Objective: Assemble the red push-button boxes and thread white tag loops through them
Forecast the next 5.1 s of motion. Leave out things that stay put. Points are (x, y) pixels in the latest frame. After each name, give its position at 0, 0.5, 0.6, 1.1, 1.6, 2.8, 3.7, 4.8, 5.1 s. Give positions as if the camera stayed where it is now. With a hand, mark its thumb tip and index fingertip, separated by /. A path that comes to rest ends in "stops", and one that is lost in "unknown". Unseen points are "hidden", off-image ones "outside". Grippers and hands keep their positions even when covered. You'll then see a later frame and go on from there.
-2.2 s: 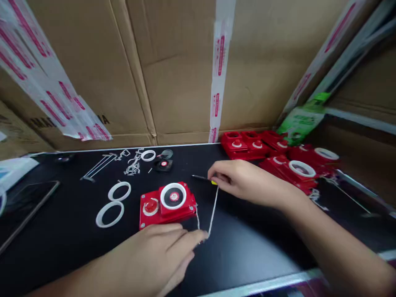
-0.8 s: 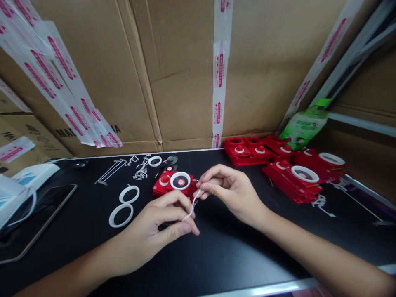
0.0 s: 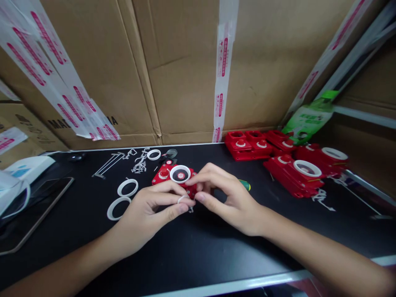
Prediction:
white cord loop: (187, 200) (184, 209) (187, 205) (192, 202) (194, 203) (194, 203) (199, 212) (188, 200) (188, 199)
white T-shaped plastic tag: hidden (168, 212) (167, 213) hidden hidden hidden hidden hidden (182, 206)
left hand: (188, 204)/(196, 210) (187, 215)/(186, 218) (187, 211)/(185, 211) (189, 207)/(190, 214) (188, 208)/(198, 214) (183, 212)/(193, 216) (188, 219)/(187, 228) (183, 201)/(193, 203) (184, 199)/(189, 201)
right hand: (196, 196)/(186, 186) (190, 210)/(188, 211) (193, 205)/(193, 206) (192, 196)/(195, 192) (194, 191)/(195, 193) (204, 199)/(202, 202) (206, 205)/(215, 212) (195, 208)/(197, 211) (198, 207)/(196, 209)

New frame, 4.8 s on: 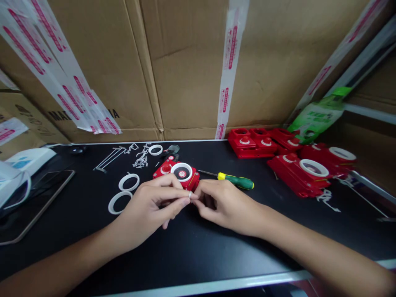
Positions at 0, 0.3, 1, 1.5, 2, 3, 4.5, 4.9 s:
white cord loop: (191, 196) (190, 195) (191, 207) (191, 207) (191, 205) (192, 207) (188, 199) (190, 202)
left hand: (185, 197)/(196, 200) (186, 195)/(191, 197) (192, 212)/(192, 221) (193, 213)/(194, 216) (194, 205)/(192, 218) (194, 211)/(191, 214) (191, 199)/(184, 204) (193, 202)/(188, 207)
right hand: (197, 205)/(199, 208) (200, 203)/(199, 205) (195, 209)/(198, 211) (197, 210)/(199, 210) (196, 207)/(197, 208) (199, 210)/(196, 211) (196, 204)/(191, 204) (198, 204)/(193, 203)

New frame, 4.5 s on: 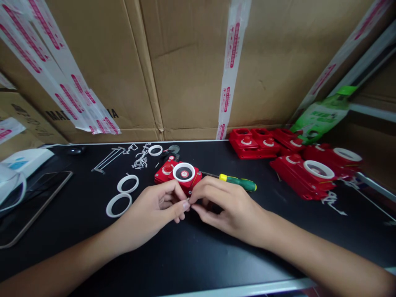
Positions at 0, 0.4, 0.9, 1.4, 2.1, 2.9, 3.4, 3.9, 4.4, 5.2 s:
white cord loop: (189, 202) (191, 205) (190, 204) (190, 203) (190, 202) (194, 201) (198, 205) (201, 202) stops
left hand: (192, 202)/(184, 208) (193, 205)/(188, 210) (192, 205)/(188, 209) (193, 203)/(187, 209) (189, 202)/(184, 212) (188, 205)/(184, 215) (190, 206)/(182, 219) (186, 206)/(178, 216) (184, 206)/(177, 216) (179, 212)/(174, 219)
right hand: (197, 208)/(192, 208) (199, 207)/(193, 207) (197, 209)/(192, 205) (199, 206)/(196, 208) (195, 206)/(196, 204) (191, 211)/(193, 194) (191, 214)/(195, 208) (196, 211)/(200, 207) (202, 211)/(205, 206) (206, 211)/(205, 209)

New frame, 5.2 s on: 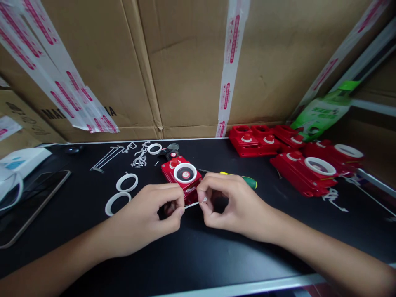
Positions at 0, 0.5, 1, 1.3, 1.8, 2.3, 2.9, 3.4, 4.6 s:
white cord loop: (204, 200) (197, 208) hidden hidden hidden (197, 227) (200, 230) (200, 229) (206, 226)
white T-shaped plastic tag: (186, 207) (179, 210) (145, 193) (145, 195) (178, 222) (151, 198) (151, 198) (150, 198) (191, 230)
left hand: (179, 210)/(174, 218) (190, 213)/(178, 219) (193, 218)/(186, 229) (190, 219)/(183, 231) (192, 229)/(181, 227) (187, 233)/(182, 240) (184, 234)/(179, 239) (185, 232)/(179, 239) (184, 236)/(175, 238)
right hand: (206, 209)/(205, 207) (199, 211)/(199, 213) (194, 217)/(202, 224) (195, 220)/(201, 226) (189, 224)/(200, 228) (198, 237)/(205, 236) (203, 239)/(206, 239) (205, 239)/(207, 238) (211, 232)/(218, 233)

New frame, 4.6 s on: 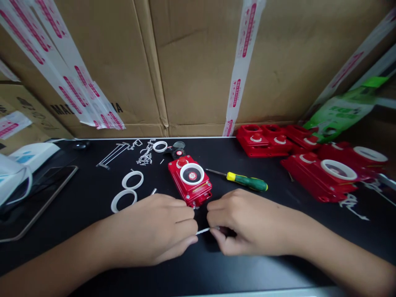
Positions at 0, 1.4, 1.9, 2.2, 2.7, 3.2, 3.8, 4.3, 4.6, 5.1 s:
white cord loop: (214, 229) (207, 223) (208, 232) (213, 245) (210, 248) (216, 262) (212, 246) (210, 228) (203, 217) (208, 213)
white T-shaped plastic tag: (199, 233) (175, 226) (176, 232) (176, 231) (186, 257) (188, 267) (181, 267) (181, 247) (175, 237) (188, 229)
left hand: (191, 238)/(181, 240) (159, 228)/(162, 232) (160, 238)/(164, 239) (163, 239)/(164, 238) (173, 271)/(174, 266) (172, 278)/(174, 273) (167, 281)/(171, 275) (172, 260)/(173, 255) (172, 249)/(174, 247) (170, 247)/(180, 245)
right hand: (219, 235)/(227, 237) (234, 225)/(244, 230) (237, 237)/(244, 243) (235, 252)/(254, 260) (226, 281)/(222, 263) (222, 251)/(203, 240) (211, 239)/(207, 241) (217, 218)/(211, 222) (217, 210)/(216, 215) (226, 208)/(225, 212)

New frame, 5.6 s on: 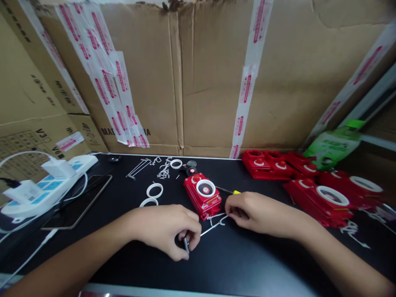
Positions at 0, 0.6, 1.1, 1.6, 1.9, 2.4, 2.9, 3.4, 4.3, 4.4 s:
red push-button box with white ring: (202, 195) (202, 195) (202, 195) (202, 195) (202, 195) (202, 195) (203, 196) (208, 188) (294, 189) (298, 198)
white cord loop: (216, 218) (240, 226) (240, 226) (240, 226) (240, 226) (240, 226) hidden hidden (278, 235) (282, 241)
white T-shaped plastic tag: (204, 233) (217, 232) (215, 230) (215, 230) (215, 230) (215, 230) (215, 230) (215, 230) (237, 230) (241, 232)
left hand: (182, 260)/(188, 253) (194, 227)/(205, 237) (187, 206)/(185, 213) (187, 208)/(188, 215) (187, 209)/(189, 218) (150, 164)/(151, 167) (175, 189)/(178, 196) (181, 197)/(183, 204) (182, 201)/(183, 208) (183, 202)/(184, 209)
right hand: (235, 216)/(232, 221) (234, 212)/(231, 216) (230, 211)/(229, 215) (231, 211)/(229, 215) (230, 212)/(230, 216) (218, 218)/(236, 218) (210, 220)/(209, 189) (213, 213)/(224, 188) (294, 206)/(312, 186) (301, 215)/(319, 195)

